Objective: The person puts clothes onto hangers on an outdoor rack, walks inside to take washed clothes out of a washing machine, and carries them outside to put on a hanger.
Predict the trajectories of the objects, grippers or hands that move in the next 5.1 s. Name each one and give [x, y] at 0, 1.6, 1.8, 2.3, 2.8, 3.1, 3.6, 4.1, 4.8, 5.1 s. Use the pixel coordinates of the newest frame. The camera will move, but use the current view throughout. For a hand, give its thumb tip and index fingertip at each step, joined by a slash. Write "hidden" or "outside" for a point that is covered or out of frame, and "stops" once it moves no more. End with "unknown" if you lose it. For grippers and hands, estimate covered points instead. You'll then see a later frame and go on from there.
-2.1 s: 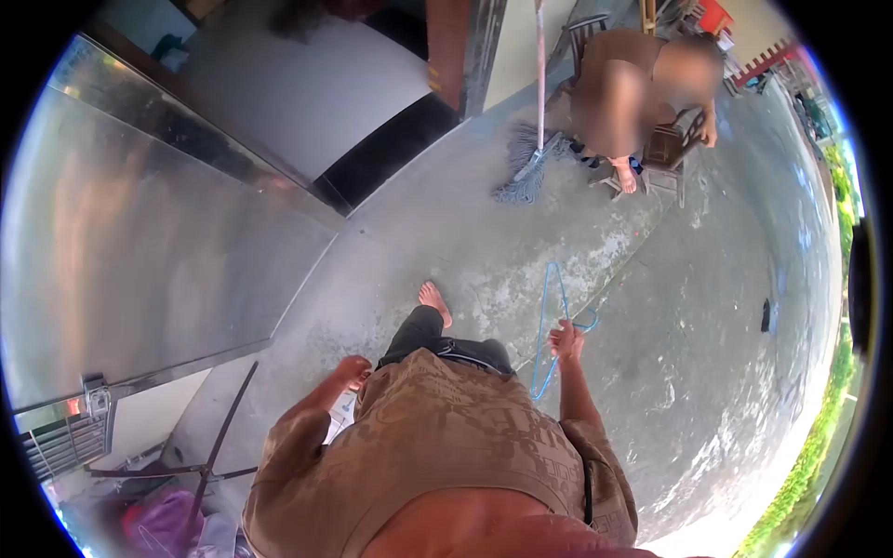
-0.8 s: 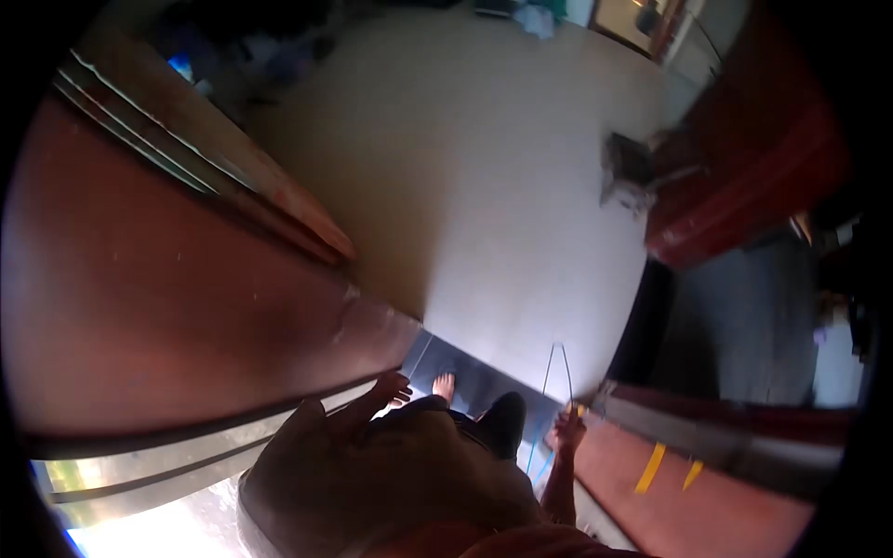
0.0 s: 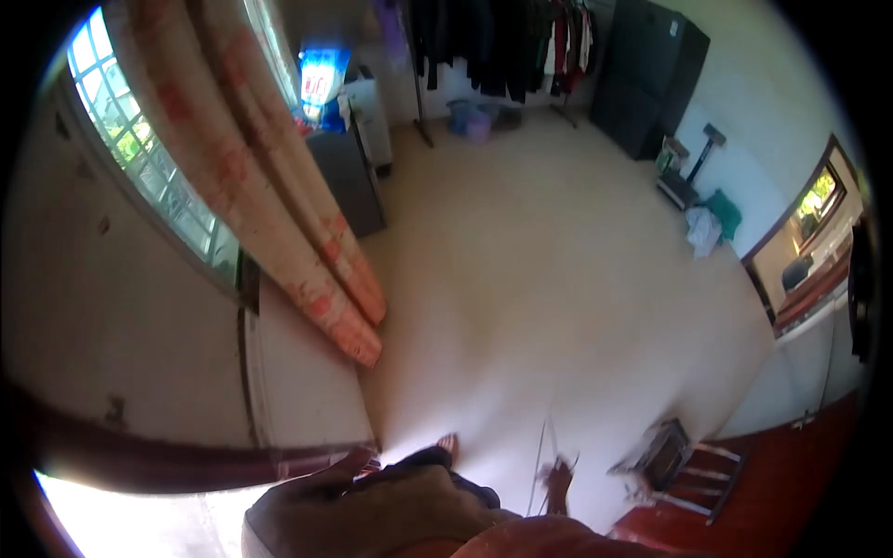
blue wire hanger: [547, 472] [529, 159] [505, 121] [437, 96] [361, 63] [355, 65] [345, 68] stops
left hand: [379, 454]/[380, 456] [434, 172]/[434, 181] [427, 174]/[427, 177] [375, 87]/[376, 90] [340, 78]/[338, 77] [334, 95]/[330, 97] [351, 124]/[345, 128] [372, 128]/[370, 134] [353, 137]/[348, 142] [368, 132]/[366, 139]
right hand: [555, 465]/[558, 454] [520, 160]/[523, 162] [493, 119]/[496, 121] [429, 94]/[431, 98] [360, 62]/[358, 62] [345, 69]/[344, 69] stops

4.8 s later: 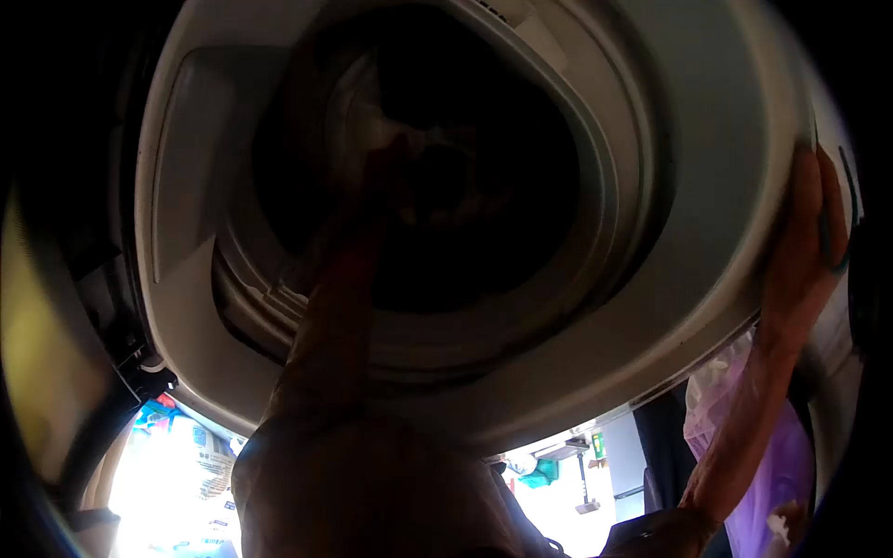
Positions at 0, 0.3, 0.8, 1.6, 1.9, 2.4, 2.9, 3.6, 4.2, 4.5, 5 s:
blue wire hanger: [829, 209] [804, 124] [454, 521] [345, 547] [325, 537] [300, 521] [261, 508] [216, 488] [188, 466] [167, 447] [155, 450]
black shorts with white lining: hidden [416, 181] [298, 544] [358, 538] [350, 527] [318, 520] [273, 505] [228, 487] [196, 469] [177, 451] [160, 449]
red and white garment: hidden hidden [419, 542] [346, 537] [331, 525] [303, 514] [266, 502] [227, 486] [202, 470] [184, 454] [181, 465]
left hand: [418, 175]/[405, 154] [440, 235]/[434, 214] [330, 546]/[326, 519] [366, 540]/[356, 534] [356, 529]/[350, 524] [320, 515]/[318, 515] [285, 503]/[279, 499] [231, 490]/[227, 486] [197, 470]/[193, 464] [180, 453]/[176, 446] [175, 464]/[178, 457]
right hand: [801, 164]/[804, 130] [790, 165]/[796, 126] [787, 112]/[774, 81] [353, 548]/[347, 545] [336, 540]/[326, 533] [308, 523]/[304, 520] [259, 508]/[261, 507] [214, 489]/[217, 488] [189, 468]/[191, 464] [169, 449]/[168, 446] [153, 450]/[152, 447]

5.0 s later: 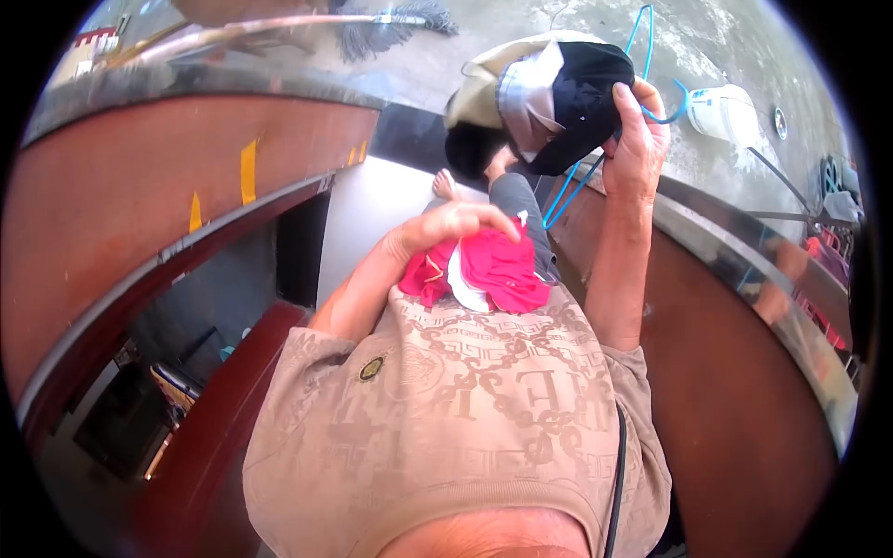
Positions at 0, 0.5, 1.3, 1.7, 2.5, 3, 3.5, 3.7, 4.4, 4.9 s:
blue wire hanger: [631, 119] outside hidden hidden hidden hidden hidden hidden hidden hidden
black shorts with white lining: [541, 100] outside outside hidden hidden hidden hidden hidden hidden hidden
red and white garment: [477, 271] [495, 28] outside hidden hidden hidden hidden hidden hidden hidden
left hand: [477, 229]/[515, 235] [523, 49]/[516, 29] outside unknown
right hand: [624, 88]/[622, 80] outside unknown

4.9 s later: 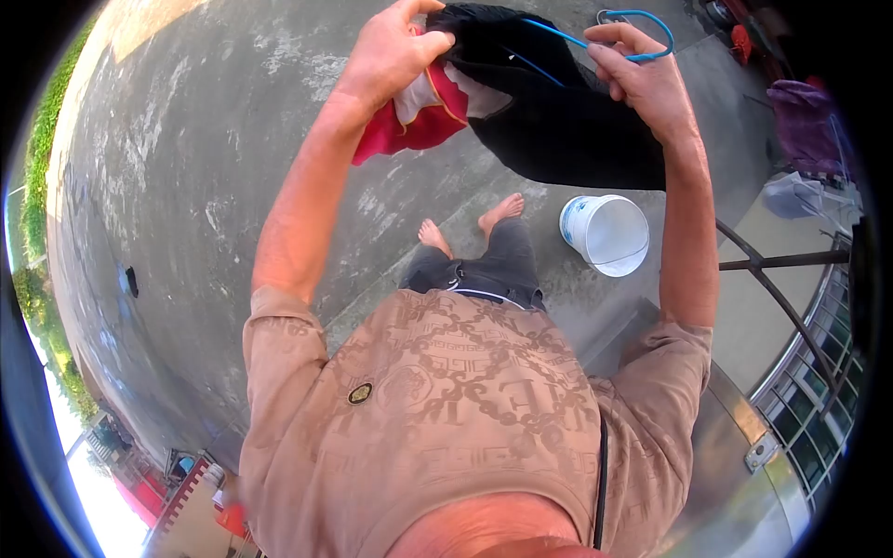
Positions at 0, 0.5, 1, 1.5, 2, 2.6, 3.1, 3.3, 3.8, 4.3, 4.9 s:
blue wire hanger: [575, 59] [712, 54] [728, 33] [731, 22] [756, 44] hidden hidden hidden hidden hidden hidden
black shorts with white lining: [544, 105] [683, 61] [707, 23] [710, 8] [762, 66] hidden hidden hidden hidden hidden [755, 17]
red and white garment: [416, 114] [607, 34] [641, 2] [662, 6] [721, 20] hidden hidden hidden hidden hidden hidden
left hand: [451, 35]/[446, 11] outside outside [677, 7]/outside [752, 43]/[744, 38] unknown
right hand: [594, 46]/[586, 37] [725, 61]/[714, 48] [742, 46]/[739, 40] [747, 39]/[747, 31] [765, 32]/[764, 29] [789, 61]/[785, 63] [777, 46]/[773, 46] unknown

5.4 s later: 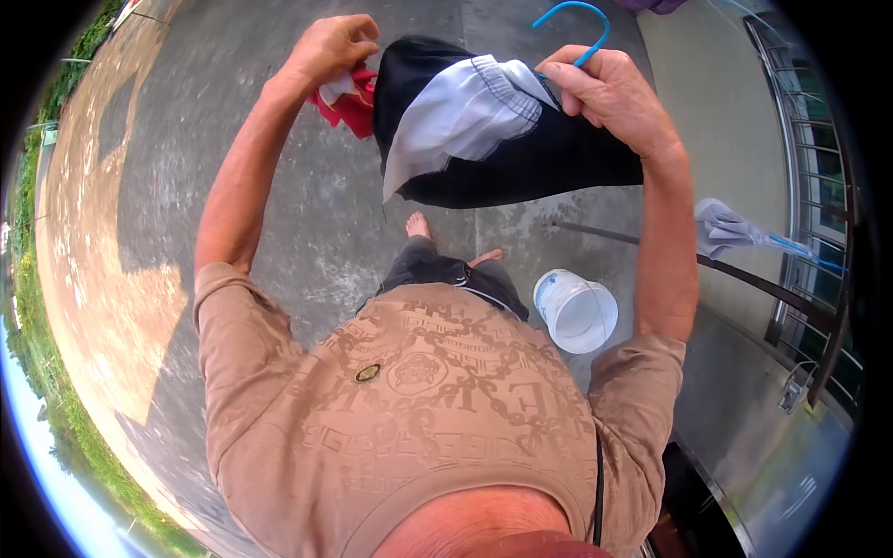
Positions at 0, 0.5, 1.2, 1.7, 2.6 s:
blue wire hanger: [551, 84] [581, 116] [541, 149] [502, 192] [374, 186]
black shorts with white lining: [495, 128] [520, 128] [557, 210] [525, 195] [383, 170]
red and white garment: [346, 98] [368, 137] [471, 189] [487, 226] [380, 218]
left hand: [372, 44]/[370, 37] [384, 74]/[388, 74] [536, 155]/[534, 110] [512, 197]/[501, 186] [383, 202]/[382, 190]
right hand: [550, 68]/[545, 80] [607, 106]/[594, 112] [548, 143]/[546, 131] [581, 221]/[578, 229] [456, 224]/[455, 231]

